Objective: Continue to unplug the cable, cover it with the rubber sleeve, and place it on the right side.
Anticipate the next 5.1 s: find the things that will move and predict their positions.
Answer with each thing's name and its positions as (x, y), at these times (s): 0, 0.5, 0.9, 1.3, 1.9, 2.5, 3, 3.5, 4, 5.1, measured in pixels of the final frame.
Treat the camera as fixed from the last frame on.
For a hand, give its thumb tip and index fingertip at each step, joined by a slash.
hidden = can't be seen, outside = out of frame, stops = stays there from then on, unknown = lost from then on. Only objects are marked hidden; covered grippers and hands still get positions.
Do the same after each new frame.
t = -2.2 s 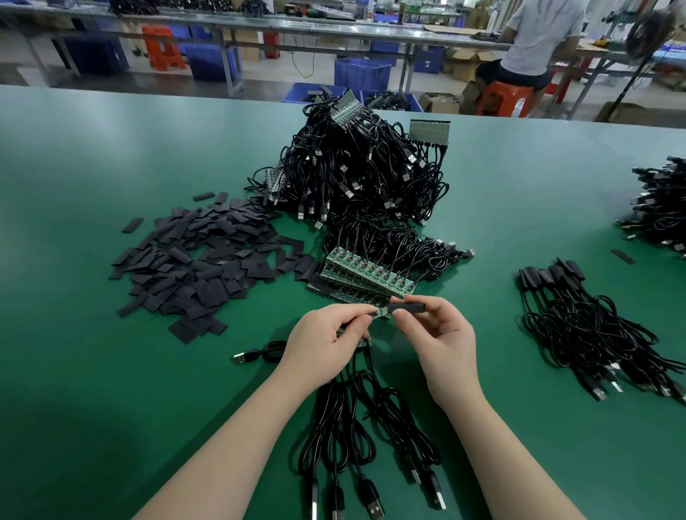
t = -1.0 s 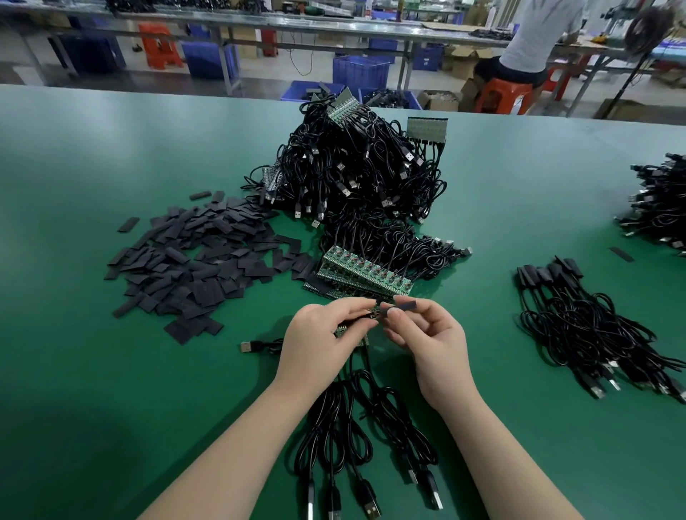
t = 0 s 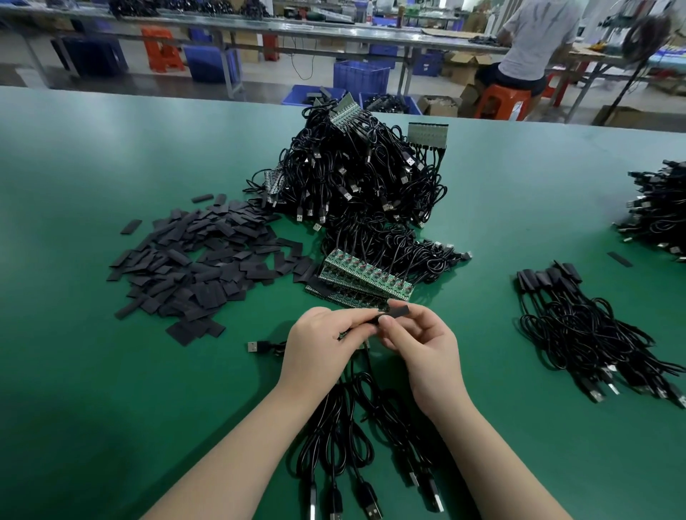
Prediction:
black USB cable with small circuit board: (282, 347) (281, 349) (277, 350) (348, 334) (416, 304) (499, 319) (539, 334) stops
black rubber sleeve: (393, 313) (381, 315) (381, 312) (412, 305) (493, 271) (487, 292) (508, 282) stops
green circuit board strip with attached black cables: (337, 423) (337, 423) (337, 423) (337, 423) (337, 423) (337, 423) (338, 417) (341, 409) stops
left hand: (371, 325)/(376, 309) (371, 323)/(374, 308) (361, 323)/(367, 307) (379, 327)/(375, 303) (354, 304)/(357, 284) (333, 305)/(348, 290) (346, 312)/(347, 328) (365, 320)/(345, 284) (367, 324)/(359, 296) (364, 319)/(351, 294)
right hand: (381, 320)/(386, 304) (385, 313)/(399, 282) (373, 321)/(389, 282) (393, 308)/(391, 326) (447, 283)/(435, 282) (505, 322)/(494, 293) (419, 320)/(425, 322) (365, 325)/(370, 320) (368, 319)/(372, 318) (374, 315)/(377, 324)

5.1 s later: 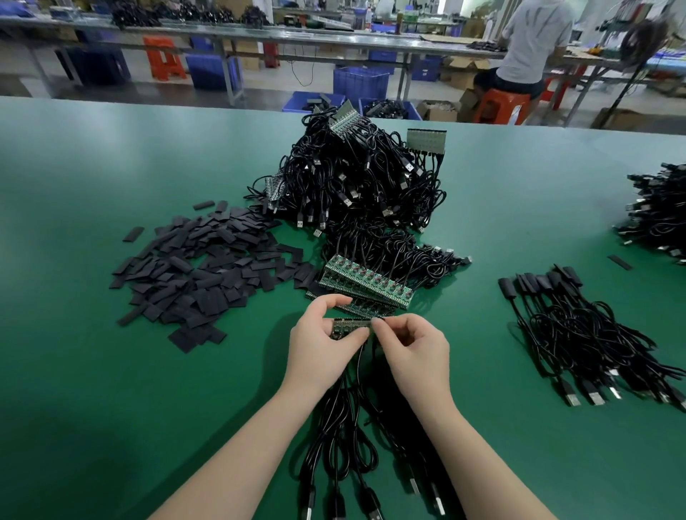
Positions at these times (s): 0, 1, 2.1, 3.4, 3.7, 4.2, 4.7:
black USB cable with small circuit board: (403, 423) (304, 343) (273, 340) stops
black rubber sleeve: hidden hidden (372, 312) (368, 324) (367, 327) stops
left hand: (365, 325)/(351, 300) (280, 279)/(269, 273) (361, 322)/(372, 303) (365, 334)/(374, 308) stops
right hand: (374, 321)/(377, 330) (376, 323)/(381, 323) (374, 320)/(374, 314) (378, 322)/(375, 315) (376, 323)/(375, 323) (372, 324)/(370, 319) (370, 326)/(376, 338)

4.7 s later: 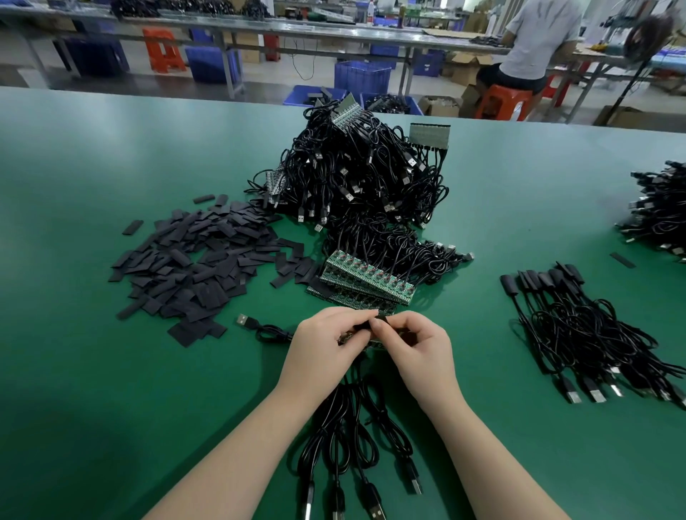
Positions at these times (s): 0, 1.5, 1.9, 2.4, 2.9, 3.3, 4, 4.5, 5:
black rubber sleeve: (366, 324) (371, 315) (372, 317) (379, 314) (379, 313) (377, 312) (370, 315) (376, 321) (376, 322)
left hand: (365, 331)/(377, 307) (369, 326)/(378, 298) (370, 326)/(382, 303) (370, 328)/(374, 300) (375, 326)/(377, 296) (371, 321)/(373, 292) (367, 320)/(370, 299) (366, 318)/(377, 301) (363, 318)/(375, 314)
right hand: (372, 322)/(377, 333) (372, 322)/(378, 308) (372, 322)/(378, 308) (379, 319)/(382, 299) (388, 316)/(385, 296) (385, 316)/(385, 295) (374, 320)/(370, 314) (367, 324)/(367, 310) (365, 326)/(367, 319)

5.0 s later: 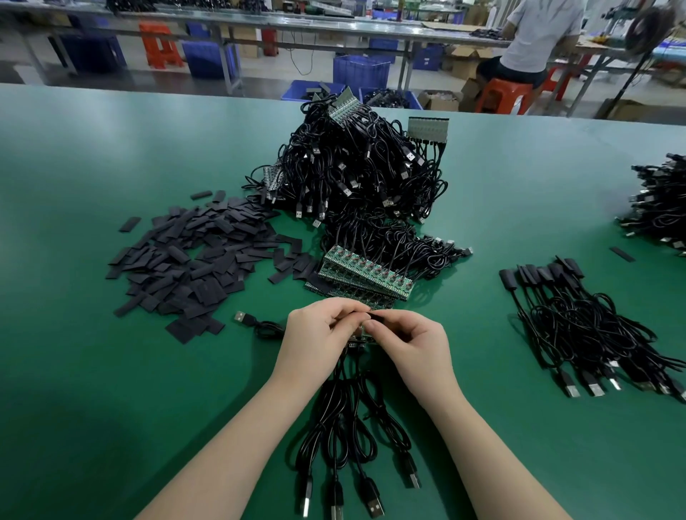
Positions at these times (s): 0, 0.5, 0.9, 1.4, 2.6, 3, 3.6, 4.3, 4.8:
black rubber sleeve: (374, 317) (372, 318) (370, 315) (368, 316) (387, 310) (415, 299) (405, 304) (395, 306) (393, 307)
left hand: (361, 314)/(373, 309) (359, 314)/(364, 320) (362, 314)/(364, 321) (360, 309)/(351, 330) (368, 310)/(373, 309) (384, 339)/(382, 301) (358, 311)/(370, 304) (364, 317)/(371, 299) (365, 320)/(370, 301)
right hand: (363, 322)/(365, 314) (360, 324)/(363, 323) (364, 321)/(367, 313) (361, 323)/(361, 319) (377, 316)/(376, 302) (406, 296)/(405, 297) (395, 304)/(395, 302) (387, 311)/(388, 300) (385, 315)/(388, 301)

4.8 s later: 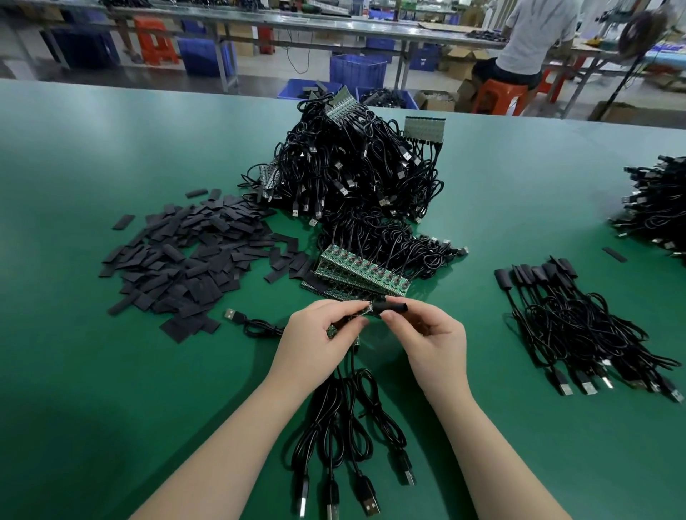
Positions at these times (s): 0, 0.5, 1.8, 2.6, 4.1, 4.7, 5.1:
black USB cable with small circuit board: (265, 328) (266, 329) (280, 328) stops
right hand: (382, 314)/(385, 300) (384, 313)/(386, 301) (386, 308)/(386, 296) (381, 311)/(379, 306) (377, 311)/(375, 319) (377, 312)/(373, 314) (386, 306)/(378, 319)

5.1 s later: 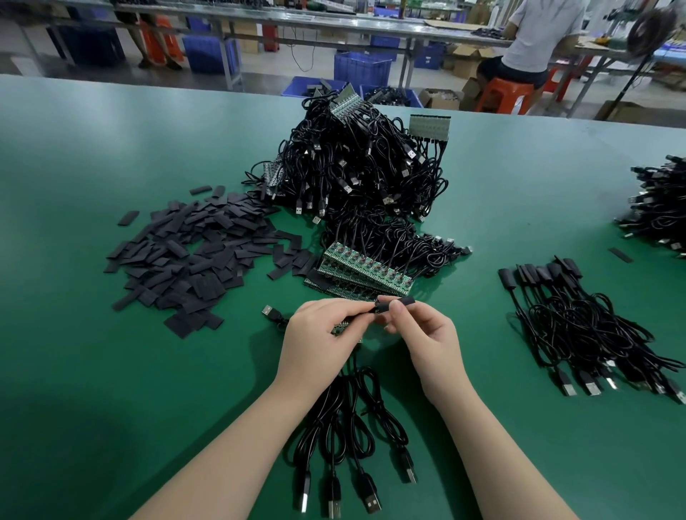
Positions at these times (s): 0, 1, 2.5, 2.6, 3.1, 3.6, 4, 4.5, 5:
left hand: (371, 313)/(375, 300) (365, 311)/(369, 299) (370, 316)/(377, 309) (370, 320)/(373, 315) (371, 324)/(373, 321) (373, 317)/(379, 314) (367, 322)/(373, 318) (369, 321)/(377, 315) (369, 318)/(374, 312)
right hand: (389, 304)/(380, 317) (394, 304)/(387, 296) (380, 314)/(379, 296) (378, 316)/(376, 299) (381, 309)/(378, 311) (383, 317)/(380, 301) (375, 330)/(374, 307) (375, 329)/(376, 313) (374, 324)/(377, 305)

